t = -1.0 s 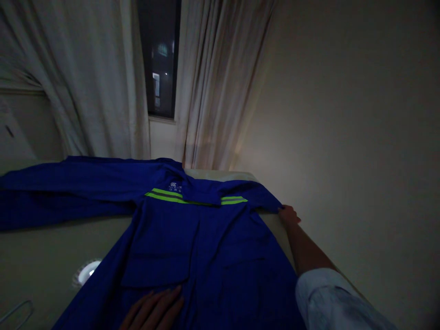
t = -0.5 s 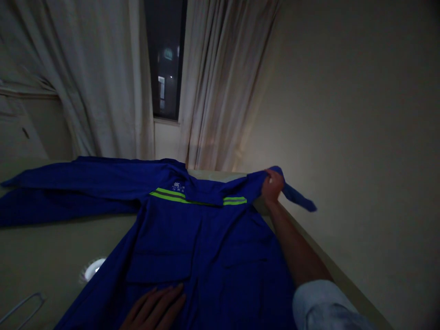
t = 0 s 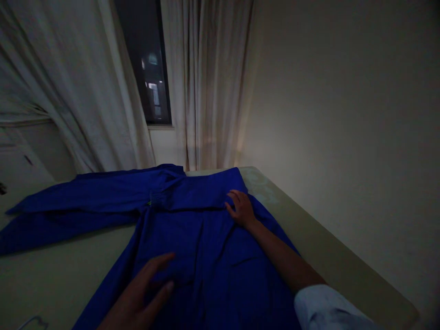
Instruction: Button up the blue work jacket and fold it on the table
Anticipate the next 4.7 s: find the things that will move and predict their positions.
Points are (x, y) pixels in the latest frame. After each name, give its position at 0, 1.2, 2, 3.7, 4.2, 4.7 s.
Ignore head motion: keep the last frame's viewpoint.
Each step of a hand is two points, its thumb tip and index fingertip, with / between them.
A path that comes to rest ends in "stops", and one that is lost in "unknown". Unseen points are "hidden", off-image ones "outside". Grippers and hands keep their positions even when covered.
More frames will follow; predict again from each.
blue work jacket with reflective stripes: (199, 246) (208, 236) (206, 243) (194, 201) (195, 219) (283, 237)
left hand: (163, 279)/(171, 253) (175, 184)/(178, 175) (171, 215)/(171, 199) unknown
right hand: (226, 204)/(225, 197) (236, 193)/(235, 193) (223, 218)/(223, 190) (281, 172)/(276, 176) (256, 217)/(250, 217) (251, 238)/(255, 215)

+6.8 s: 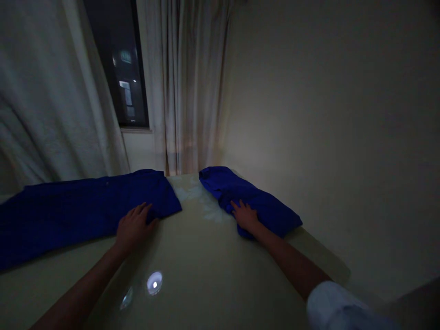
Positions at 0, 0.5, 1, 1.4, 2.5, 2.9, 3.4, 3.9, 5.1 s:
blue work jacket with reflective stripes: (251, 202) (252, 193) stops
blue work jacket with reflective stripes: (89, 213) (37, 231) (158, 294) (142, 310) (148, 308) (121, 304) (73, 311) hidden (76, 253)
left hand: (156, 215)/(152, 204) (145, 215)/(149, 211) (92, 255)/(73, 251) (93, 264)/(104, 238) outside/(134, 313) outside/(158, 288) stops
right hand: (233, 211)/(232, 201) (203, 204)/(201, 208) unknown

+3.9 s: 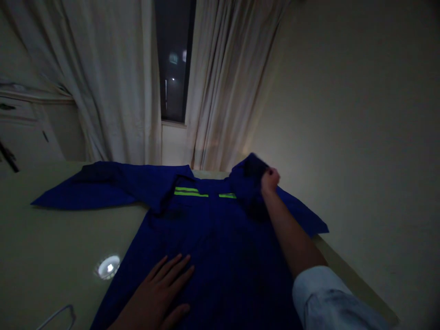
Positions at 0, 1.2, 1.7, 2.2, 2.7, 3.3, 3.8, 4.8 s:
blue work jacket with reflective stripes: (206, 252) (205, 243) (205, 246) (209, 246) (208, 241) (207, 244) stops
left hand: (185, 305)/(197, 269) (185, 308)/(198, 268) (185, 306)/(197, 267) (190, 297)/(199, 262) (202, 195)/(201, 188) stops
right hand: (258, 167)/(256, 165) (223, 164)/(222, 157) (212, 185)/(208, 176) (207, 186)/(213, 187) (211, 186)/(212, 185) stops

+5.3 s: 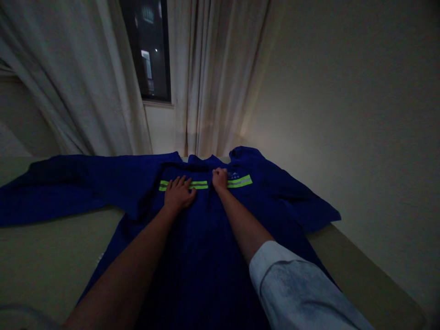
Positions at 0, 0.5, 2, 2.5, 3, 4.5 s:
blue work jacket with reflective stripes: (205, 244) (205, 244) (213, 261) (214, 259) (215, 258) (219, 270)
right hand: (213, 171)/(211, 175) (217, 168)/(215, 173) outside unknown

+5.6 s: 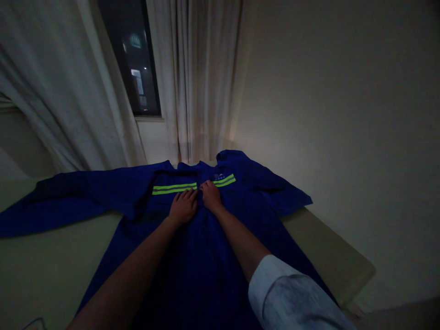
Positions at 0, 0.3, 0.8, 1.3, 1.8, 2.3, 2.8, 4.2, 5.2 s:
blue work jacket with reflective stripes: (203, 247) (202, 249) (203, 250) (206, 251) (202, 257) (204, 261) (204, 261) (203, 259) (200, 258)
left hand: (195, 200)/(197, 191) (196, 201)/(197, 192) (200, 201)/(197, 192) (198, 198)/(196, 190) outside outside outside outside outside
right hand: (201, 189)/(199, 189) (201, 189)/(200, 190) (215, 232)/(214, 232) unknown

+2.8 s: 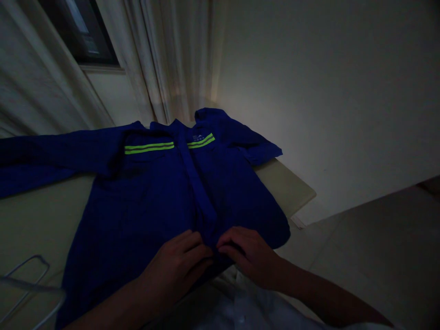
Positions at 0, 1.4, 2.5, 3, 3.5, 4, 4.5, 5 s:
left hand: (209, 258)/(214, 259) (215, 281)/(222, 274) (217, 279)/(216, 277) (221, 272)/(218, 276) (217, 274)/(218, 276) (218, 277)/(225, 270) (215, 276)/(221, 272) (218, 277)/(222, 271)
right hand: (220, 249)/(217, 251) (224, 271)/(216, 268) (221, 264)/(224, 258) (228, 269)/(230, 266) (223, 267)/(228, 263) (224, 263)/(227, 260) stops

